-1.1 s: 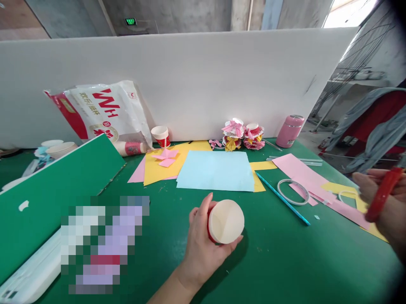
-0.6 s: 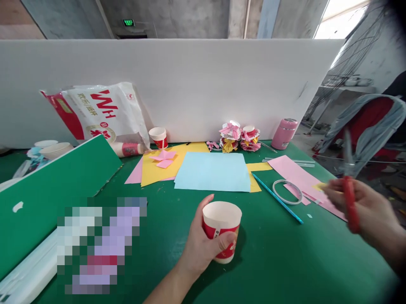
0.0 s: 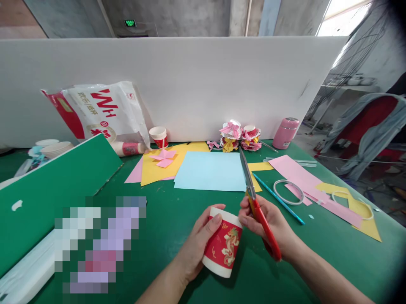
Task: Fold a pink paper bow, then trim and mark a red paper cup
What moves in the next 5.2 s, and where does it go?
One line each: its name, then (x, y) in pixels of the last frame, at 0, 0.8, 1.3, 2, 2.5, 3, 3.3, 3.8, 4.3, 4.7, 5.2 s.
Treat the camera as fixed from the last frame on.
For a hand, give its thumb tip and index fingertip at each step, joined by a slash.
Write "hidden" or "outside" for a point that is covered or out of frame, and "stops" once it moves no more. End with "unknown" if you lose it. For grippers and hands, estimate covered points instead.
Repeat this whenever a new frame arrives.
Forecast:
red paper cup with gold dragon: (223, 242) (222, 250) (220, 259) (205, 252) (228, 201) (212, 208) (203, 212) (206, 214) (210, 216) stops
scissors with red and yellow handles: (253, 198) (262, 195) (256, 206) (260, 205) (272, 196) (246, 213) (274, 174) (296, 187) (302, 191) stops
long blue pencil: (278, 198) (278, 198) (278, 198) (278, 198) (278, 198) (278, 198) (278, 198) (278, 198) (272, 195) (274, 208) (282, 176)
left hand: (220, 212)/(223, 208) (216, 213)/(213, 224) (221, 216)/(213, 228) (209, 206)/(208, 219) (201, 199)/(212, 192) (203, 200)/(208, 195) (193, 197)/(198, 194) (197, 200)/(203, 202) (202, 202)/(207, 203) stops
right hand: (240, 217)/(244, 210) (245, 206)/(247, 204) (238, 226)/(244, 219) (242, 222)/(243, 215) (248, 207)/(253, 203) (229, 229)/(230, 224) (266, 191)/(269, 186) (297, 188)/(305, 194) (270, 190)/(269, 182) (267, 191)/(260, 184) (284, 173)/(281, 167)

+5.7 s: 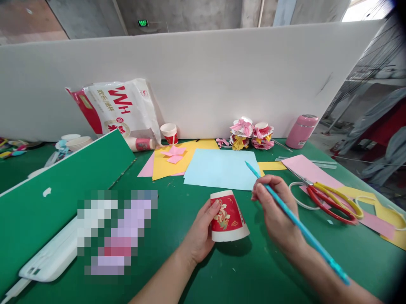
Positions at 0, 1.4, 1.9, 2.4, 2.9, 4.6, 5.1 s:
red paper cup with gold dragon: (228, 216) (249, 207) (231, 210) (232, 213) (231, 214) (223, 208) (219, 210)
long blue pencil: hidden (285, 198) (268, 196) (276, 196) (276, 197) (286, 166) (271, 165)
left hand: (221, 201)/(226, 200) (222, 202)/(226, 216) (223, 206)/(233, 201) (232, 213)/(236, 203) (248, 233)/(244, 211) (218, 202)/(227, 198) (216, 203)/(222, 199)
right hand: (261, 187)/(259, 183) (262, 193)/(264, 181) (251, 202)/(250, 189) (249, 198)/(248, 190) (250, 198)/(246, 191) (246, 186)/(239, 196) (238, 187)/(229, 195)

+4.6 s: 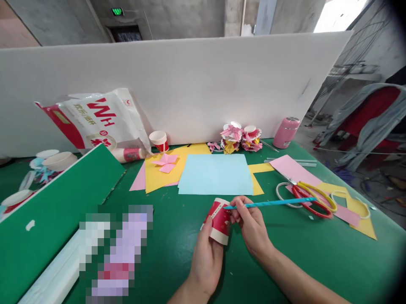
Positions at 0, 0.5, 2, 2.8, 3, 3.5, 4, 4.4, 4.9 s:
red paper cup with gold dragon: (219, 220) (215, 222) (210, 227) stops
long blue pencil: (270, 203) (265, 202) (263, 207) (261, 213) (261, 211) (262, 212) (262, 210) (263, 206) (263, 205)
left hand: (214, 215)/(222, 209) (212, 215)/(217, 209) (208, 222)/(211, 218) (210, 219)/(213, 214) stops
right hand: (239, 199)/(233, 208) (232, 199)/(224, 207) (222, 214)/(220, 219) stops

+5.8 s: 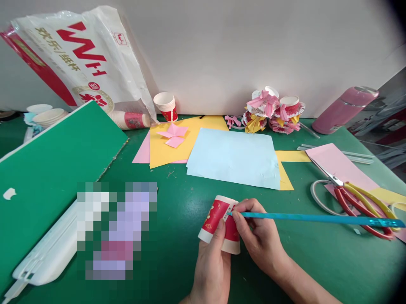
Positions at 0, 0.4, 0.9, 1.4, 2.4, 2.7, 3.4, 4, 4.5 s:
red paper cup with gold dragon: (221, 223) (222, 224) (218, 231) (230, 253) (226, 238) (223, 236) (226, 235) (227, 236) (229, 239)
long blue pencil: (309, 218) (310, 218) (330, 246) (295, 274) (290, 235) (295, 234) (325, 240) (321, 229) (321, 234)
left hand: (220, 216)/(223, 206) (221, 216)/(224, 206) (214, 220)/(224, 213) (228, 246)/(229, 221) (222, 234)/(225, 228) (221, 227)/(225, 220) (223, 225)/(229, 214) (226, 227)/(233, 213) (226, 228)/(235, 216)
right hand: (236, 214)/(235, 217) (239, 214)/(241, 220) (270, 200)/(263, 196) (250, 222)/(246, 208) (263, 217)/(253, 210) (267, 210)/(260, 204) (249, 218)/(242, 219) (246, 219)/(246, 229) (248, 221)/(246, 228)

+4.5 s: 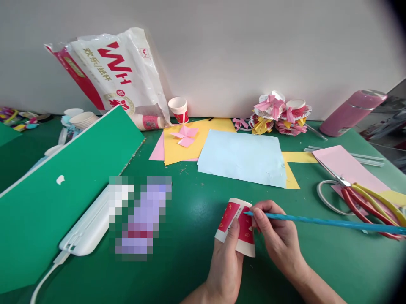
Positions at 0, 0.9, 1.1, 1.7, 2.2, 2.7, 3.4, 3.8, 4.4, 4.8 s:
long blue pencil: (320, 221) (322, 216) (325, 217) (322, 220) (325, 221) (329, 217) (331, 221) (327, 219) (334, 220) (325, 221)

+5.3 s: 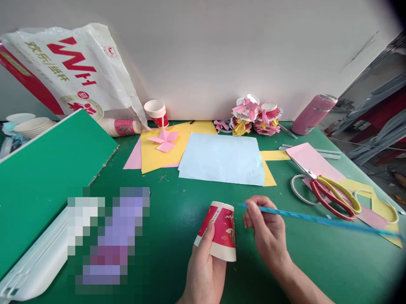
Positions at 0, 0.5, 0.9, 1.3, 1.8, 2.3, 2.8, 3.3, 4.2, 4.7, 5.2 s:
red paper cup with gold dragon: (218, 231) (227, 237) (221, 235) stops
long blue pencil: (312, 219) (279, 249) (302, 246) (304, 214) (291, 216) (297, 219) (297, 221) (296, 221) (296, 216) (292, 217) (297, 214)
left hand: (212, 220)/(217, 214) (218, 228)/(227, 218) (217, 225)/(219, 216) (216, 222)/(217, 209) (216, 225)/(223, 213) (217, 227)/(224, 218) (220, 228)/(224, 216) (217, 226)/(223, 215) stops
right hand: (250, 203)/(245, 207) (245, 208)/(238, 201) (258, 196)/(247, 188) (247, 207)/(237, 215) (237, 212)/(236, 220) (236, 217)/(237, 226) (234, 217)/(235, 226) (230, 220)/(233, 229) (232, 218)/(236, 228) stops

